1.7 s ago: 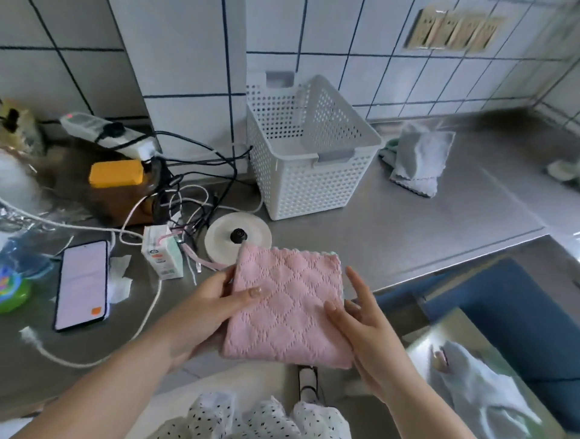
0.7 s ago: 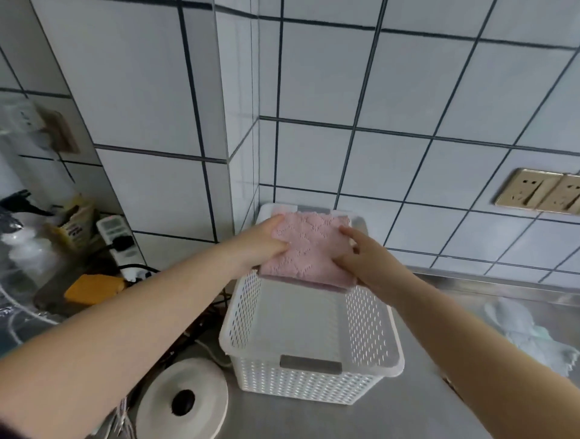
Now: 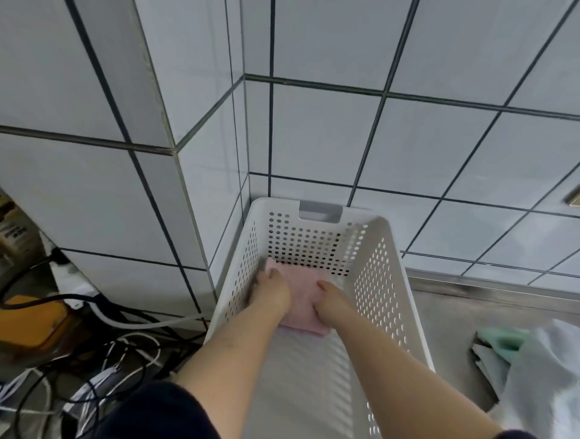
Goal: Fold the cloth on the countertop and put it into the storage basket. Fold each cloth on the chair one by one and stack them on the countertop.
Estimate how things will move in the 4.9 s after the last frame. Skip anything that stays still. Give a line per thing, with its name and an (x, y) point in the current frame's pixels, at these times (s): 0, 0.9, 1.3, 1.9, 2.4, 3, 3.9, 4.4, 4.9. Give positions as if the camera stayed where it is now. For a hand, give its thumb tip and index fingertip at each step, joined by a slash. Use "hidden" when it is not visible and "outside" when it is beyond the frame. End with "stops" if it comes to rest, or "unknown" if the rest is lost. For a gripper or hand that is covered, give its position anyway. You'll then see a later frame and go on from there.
pink quilted cloth: (301, 295) (292, 292) (294, 295) (286, 304) (286, 304) (286, 304) hidden hidden hidden
left hand: (274, 281)/(266, 269) (294, 306)/(277, 269) (287, 288)/(276, 265) (306, 285)/(300, 271) (364, 311)/(365, 282) unknown
right hand: (315, 295)/(319, 277) (286, 316)/(288, 277) (292, 295)/(306, 275) (322, 278)/(328, 249) (399, 303)/(394, 272) unknown

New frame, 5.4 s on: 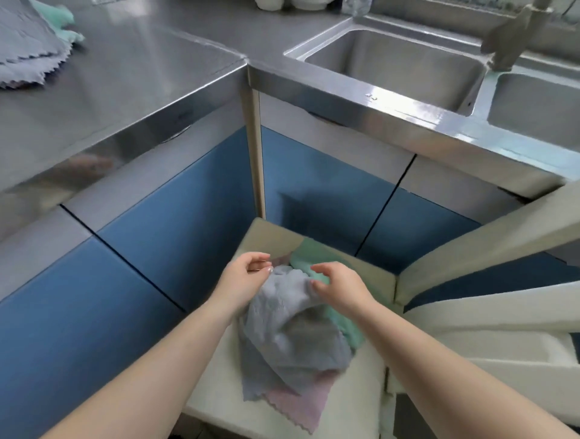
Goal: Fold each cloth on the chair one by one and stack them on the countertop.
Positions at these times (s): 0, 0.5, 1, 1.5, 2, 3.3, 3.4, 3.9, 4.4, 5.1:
grey cloth with purple reverse: (290, 330) (293, 333) (283, 336) (282, 333) (284, 328) (232, 316) (236, 345) (250, 383) (251, 365) (252, 363)
left hand: (269, 266)/(269, 254) (283, 287)/(286, 273) (271, 303)/(263, 300) (252, 321)/(230, 319) (275, 340)/(275, 345) (165, 342)/(153, 342) (175, 382)/(162, 378) (192, 417)/(189, 400) (190, 355)/(178, 323) (185, 346)/(174, 318)
right hand: (311, 278)/(312, 265) (300, 284)/(302, 279) (300, 295)/(306, 294) (327, 317)/(327, 317) (312, 360)/(306, 362) (290, 321)/(288, 324) (280, 359)/(285, 360) (288, 414)/(301, 405) (290, 340)/(298, 340) (297, 332)/(305, 317)

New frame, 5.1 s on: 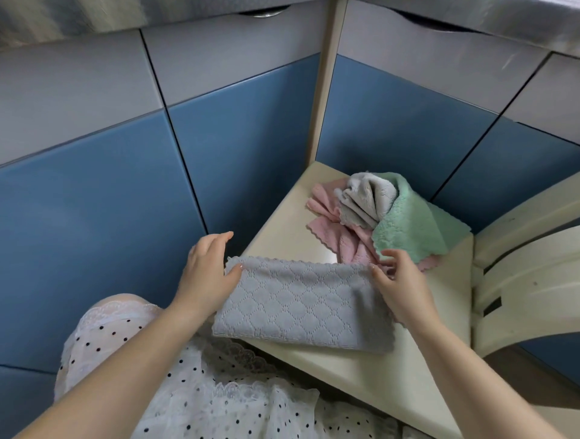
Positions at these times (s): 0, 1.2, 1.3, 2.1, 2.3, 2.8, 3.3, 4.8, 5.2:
grey cloth with purple reverse: (306, 304) (297, 301) (297, 302) (284, 320) (286, 320) (284, 291) (289, 270) (287, 270) (273, 262)
left hand: (239, 262)/(229, 231) (310, 359)/(314, 348) (305, 352)/(309, 347) (247, 314)/(253, 312) (241, 342)/(273, 324) (258, 322)/(271, 292) (261, 260)/(257, 263) (257, 266)/(257, 243) (238, 253)/(243, 227)
right hand: (371, 266)/(379, 253) (315, 272)/(307, 276) (311, 269)/(300, 270) (322, 323)/(311, 304) (339, 370)/(310, 321) (306, 323)/(300, 314) (311, 249)/(316, 269) (310, 274)/(314, 250) (292, 263)/(296, 246)

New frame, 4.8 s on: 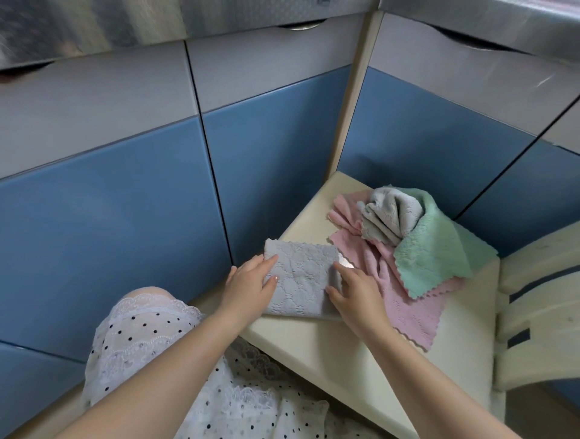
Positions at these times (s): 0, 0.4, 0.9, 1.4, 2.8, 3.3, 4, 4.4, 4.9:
grey cloth with purple reverse: (303, 279) (290, 269) (247, 164) outside outside stops
pink cloth with green reverse: (438, 246) (438, 246) (438, 246) (438, 246) (438, 246) (438, 246) (449, 234) (464, 215) (551, 161)
left hand: (275, 274)/(276, 250) (258, 260)/(265, 234) (179, 148)/(178, 108) outside outside (288, 43)/(285, 41) (387, 240)/(390, 236) (415, 236)/(418, 218) (534, 128)/(520, 127)
right hand: (327, 286)/(333, 261) (311, 274)/(316, 257) (264, 136)/(290, 121) outside outside (351, 23)/(337, 32) (398, 270)/(413, 259) (431, 235)/(437, 246) outside/(578, 103)

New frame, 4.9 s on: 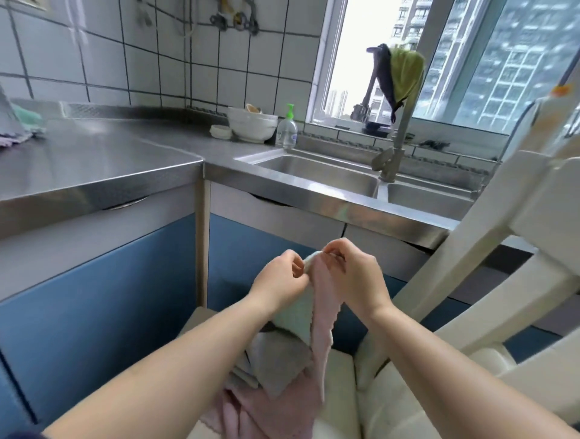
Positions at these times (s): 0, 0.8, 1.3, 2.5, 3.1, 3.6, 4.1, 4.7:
pink cloth with green reverse: (310, 308) (226, 268) (59, 396) outside outside outside outside outside
left hand: (311, 269)/(305, 267) (189, 185)/(183, 192) (24, 291)/(17, 294) outside outside outside outside outside
right hand: (326, 256)/(323, 255) (330, 189)/(313, 180) (254, 266)/(254, 274) outside (252, 432)/outside outside outside outside

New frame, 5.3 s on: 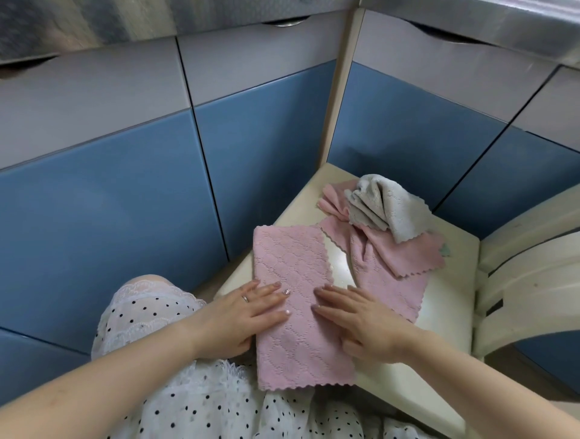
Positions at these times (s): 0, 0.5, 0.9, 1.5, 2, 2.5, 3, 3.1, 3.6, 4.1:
pink cloth with green reverse: (299, 308) (299, 311) (307, 285) (303, 264) (301, 261) (299, 257) (298, 261) (297, 259) (289, 264) (242, 195)
left hand: (250, 335)/(284, 311) (269, 325)/(295, 317) (275, 295)/(290, 284) (272, 251)/(270, 263) (271, 251)/(267, 244) (295, 261)/(295, 234) (296, 263)/(288, 231) (290, 262)/(272, 231) (267, 252)/(264, 236) (205, 186)/(193, 156)
right hand: (344, 337)/(312, 301) (332, 384)/(309, 331) (338, 308)/(336, 309) (332, 254)/(334, 267) (335, 250)/(337, 257) (302, 267)/(305, 252) (303, 263)/(315, 237) (306, 264)/(322, 241) (317, 255)/(323, 234) (273, 183)/(272, 155)

